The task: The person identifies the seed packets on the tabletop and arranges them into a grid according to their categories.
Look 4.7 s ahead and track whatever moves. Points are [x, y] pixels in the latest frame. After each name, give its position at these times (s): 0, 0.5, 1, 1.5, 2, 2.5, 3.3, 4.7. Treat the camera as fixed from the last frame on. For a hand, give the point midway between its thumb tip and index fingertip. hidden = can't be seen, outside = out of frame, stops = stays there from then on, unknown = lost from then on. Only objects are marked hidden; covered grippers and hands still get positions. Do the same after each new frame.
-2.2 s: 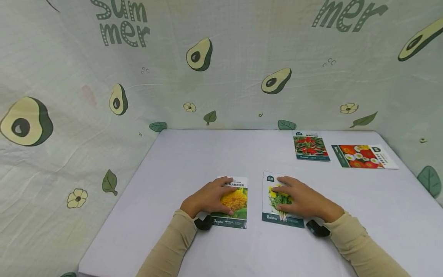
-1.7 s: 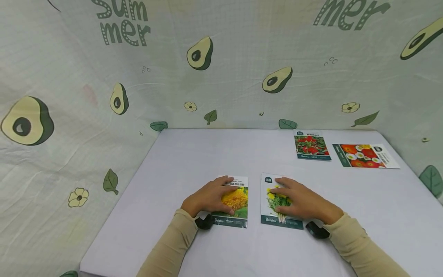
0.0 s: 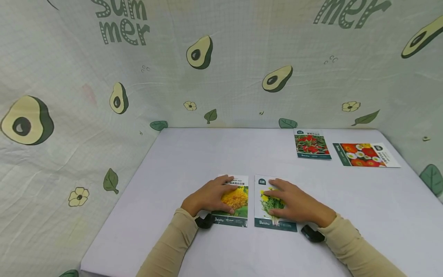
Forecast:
right hand: [269, 205] [265, 204] [266, 204] [266, 204] [266, 203] [267, 198] [276, 178] [305, 149]

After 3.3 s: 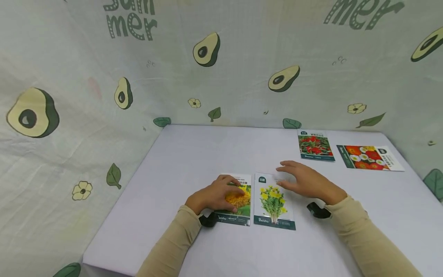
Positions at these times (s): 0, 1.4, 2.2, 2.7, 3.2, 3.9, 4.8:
right hand: [280, 178] [309, 149] stops

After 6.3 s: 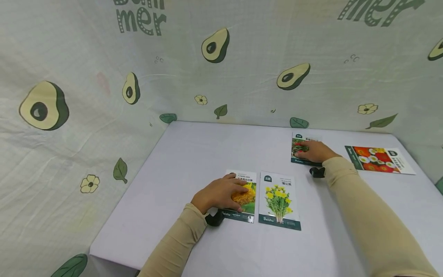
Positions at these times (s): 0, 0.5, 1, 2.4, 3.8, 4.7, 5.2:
seed packet with red chili peppers: [307, 149] [304, 149] [298, 149] [286, 149] [278, 148] [275, 148] [272, 149]
right hand: [302, 149] [298, 149] [293, 148] [280, 149] [273, 148] [270, 150] [267, 150]

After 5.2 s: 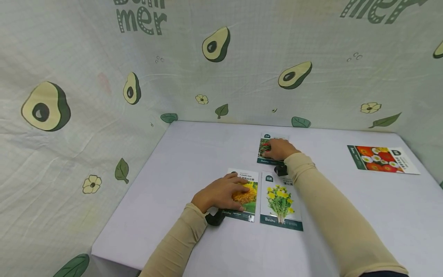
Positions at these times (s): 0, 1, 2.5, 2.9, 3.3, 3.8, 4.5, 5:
seed packet with red chili peppers: [273, 148] [264, 149] [255, 149] [255, 149] [252, 148] [251, 148] stops
right hand: [268, 150] [259, 151] [252, 150] [252, 149] [250, 149] [249, 150] stops

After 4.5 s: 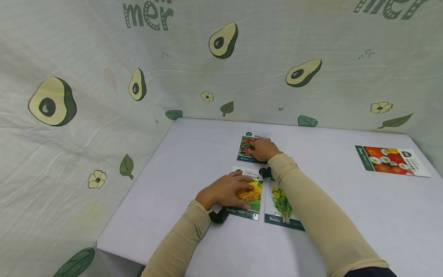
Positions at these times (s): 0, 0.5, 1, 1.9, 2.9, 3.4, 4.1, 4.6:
right hand: [252, 148] [251, 148] [249, 148] [248, 146] [263, 143] [280, 145] [293, 151] [303, 152]

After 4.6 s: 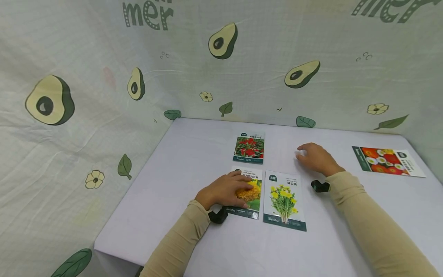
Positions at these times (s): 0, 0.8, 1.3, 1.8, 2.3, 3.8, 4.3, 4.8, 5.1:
seed packet with red and white flowers: [388, 162] [388, 162] [388, 162] [388, 162] [387, 161] hidden hidden [382, 160] [377, 159]
right hand: [301, 153] [319, 155] [335, 155] [362, 155] [372, 156] unknown

